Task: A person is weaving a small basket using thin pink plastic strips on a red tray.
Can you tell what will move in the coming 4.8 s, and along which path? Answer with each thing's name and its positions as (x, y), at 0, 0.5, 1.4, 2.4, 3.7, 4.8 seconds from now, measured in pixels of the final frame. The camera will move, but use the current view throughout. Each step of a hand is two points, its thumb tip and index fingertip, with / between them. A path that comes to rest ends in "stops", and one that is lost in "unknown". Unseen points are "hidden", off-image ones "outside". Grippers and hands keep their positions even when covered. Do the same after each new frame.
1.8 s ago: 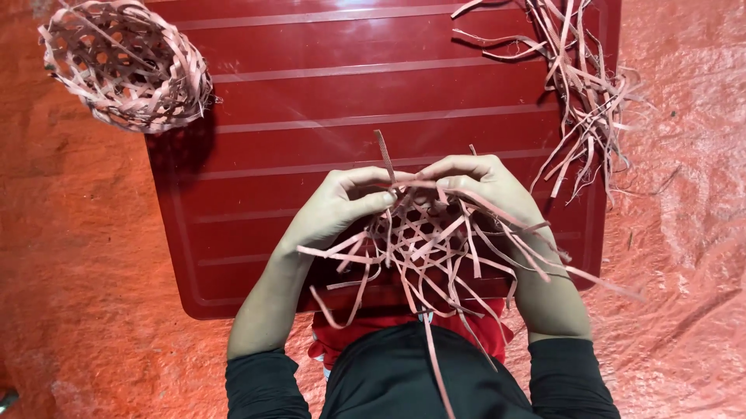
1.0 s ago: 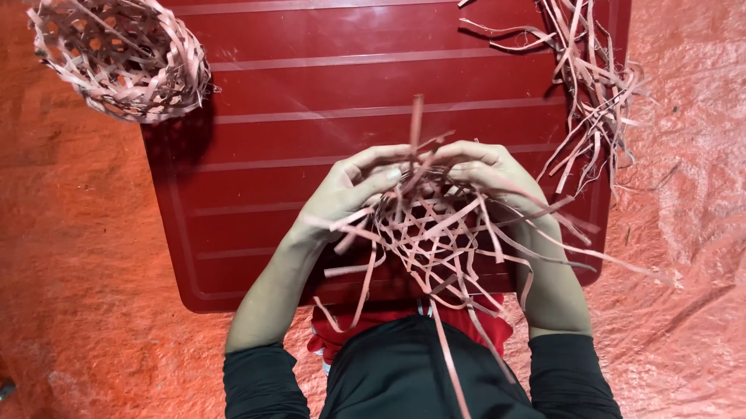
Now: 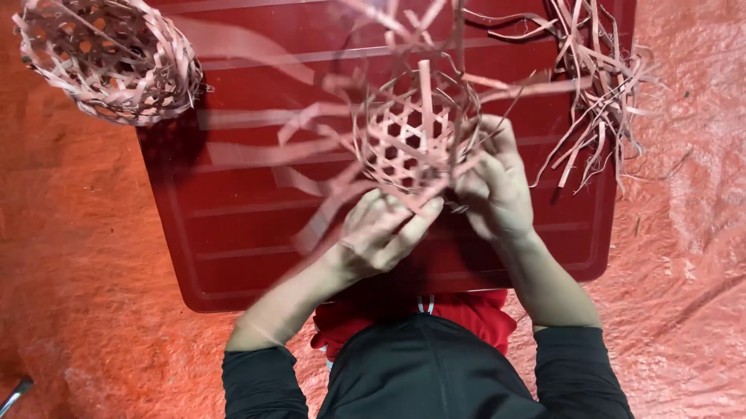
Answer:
unfinished pink woven basket with loose strip ends: (411, 142) (379, 137) (405, 147) (398, 150) (396, 160) (399, 155)
left hand: (422, 219)/(435, 206) (388, 184)/(381, 169) (390, 188)/(356, 155) (395, 181)/(406, 168) (412, 205)/(432, 204) (395, 193)/(391, 165)
right hand: (474, 154)/(474, 121) (452, 186)/(439, 155) (436, 181)/(468, 132) (421, 185)/(425, 168) (434, 187)/(434, 180) (468, 163)/(470, 152)

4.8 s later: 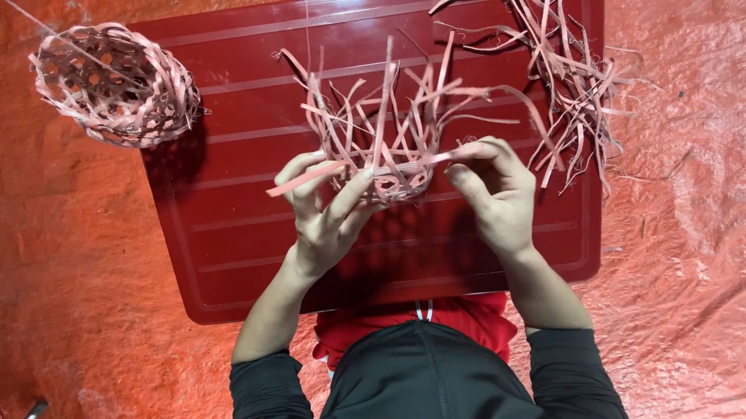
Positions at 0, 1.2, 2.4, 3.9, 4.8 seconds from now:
unfinished pink woven basket with loose strip ends: (387, 163) (400, 160) (395, 155) (379, 158) (366, 157)
left hand: (385, 199)/(378, 172) (381, 185)/(410, 177) (389, 189)/(394, 168) (399, 208)/(416, 185) (386, 190)/(401, 170)
right hand: (453, 168)/(454, 159) (423, 180)/(437, 183) (436, 173)/(440, 178) (439, 164)/(432, 156) (451, 157)/(437, 158)

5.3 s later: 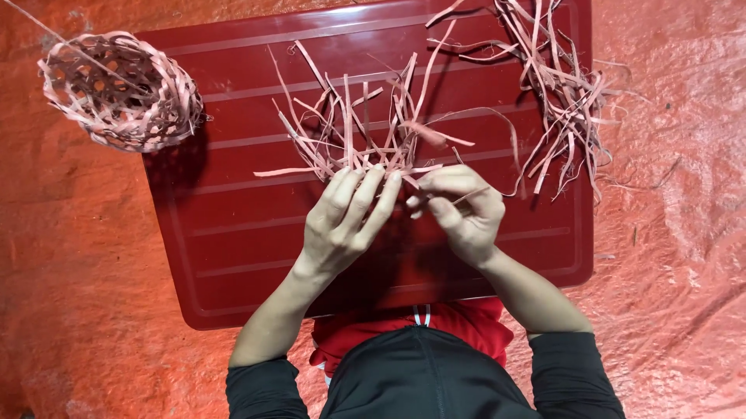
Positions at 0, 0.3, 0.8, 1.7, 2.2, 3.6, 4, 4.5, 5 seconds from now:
unfinished pink woven basket with loose strip ends: (366, 162) (371, 167) (379, 171) (373, 177) (377, 181) (399, 188) (395, 184) (390, 173) (387, 175)
left hand: (388, 189)/(398, 175) (390, 193)/(400, 178) (397, 200)/(409, 181) (389, 207)/(383, 168) (387, 231)/(390, 183) (405, 211)/(415, 209) (394, 211)/(414, 214) (380, 191)/(398, 186) (387, 197)/(408, 191)
right hand: (426, 202)/(425, 185) (419, 176)/(418, 165) (418, 182)/(415, 173) (403, 201)/(403, 201) (394, 220)/(394, 217) (457, 184)/(442, 168) (439, 190)/(431, 185) (440, 184)/(438, 184) (422, 188)/(417, 182)

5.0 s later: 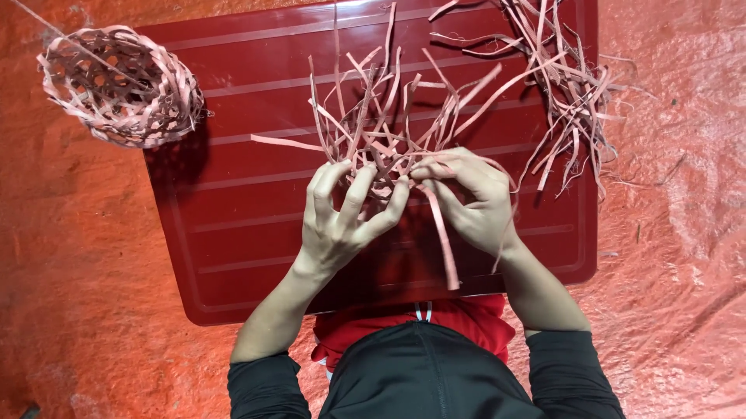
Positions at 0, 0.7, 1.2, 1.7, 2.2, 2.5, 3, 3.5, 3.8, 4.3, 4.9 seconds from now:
left hand: (384, 188)/(405, 181) (415, 213)/(407, 163) (391, 214)/(395, 202) (398, 220)/(384, 216) (404, 232)/(393, 216) (398, 210)/(386, 207) (400, 222)/(398, 219) (402, 210)/(391, 210) (386, 186)/(387, 188) (326, 155)/(345, 130) (349, 150)/(369, 144)
right hand: (419, 179)/(415, 172) (415, 186)/(411, 188) (406, 199)/(401, 203) (400, 211)/(399, 206) (405, 222)/(400, 202) (395, 207)/(390, 200) (404, 208)/(394, 199) (414, 202)/(407, 205) (430, 174)/(429, 172) (418, 222)/(414, 219) (429, 192)/(438, 177)

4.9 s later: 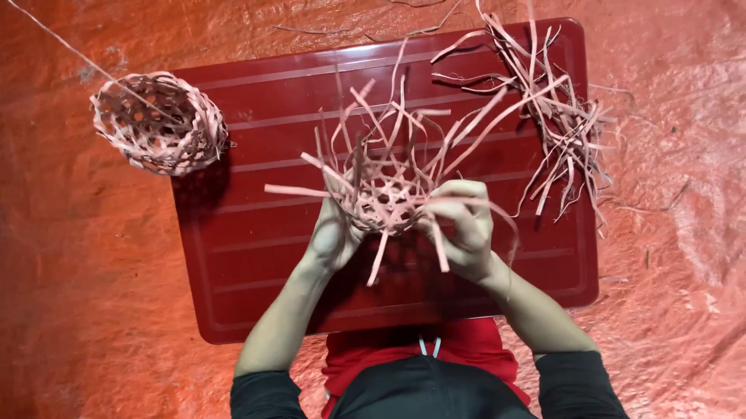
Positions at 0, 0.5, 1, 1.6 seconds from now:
unfinished pink woven basket with loose strip ends: (388, 194) (410, 192) (404, 191) (395, 189)
left hand: (346, 181)/(365, 175) (349, 200)/(370, 222) (415, 235)/(398, 188) (392, 213)/(393, 202)
right hand: (415, 219)/(422, 206) (448, 187)/(454, 187) (434, 194)/(436, 194) (433, 203)/(435, 201)

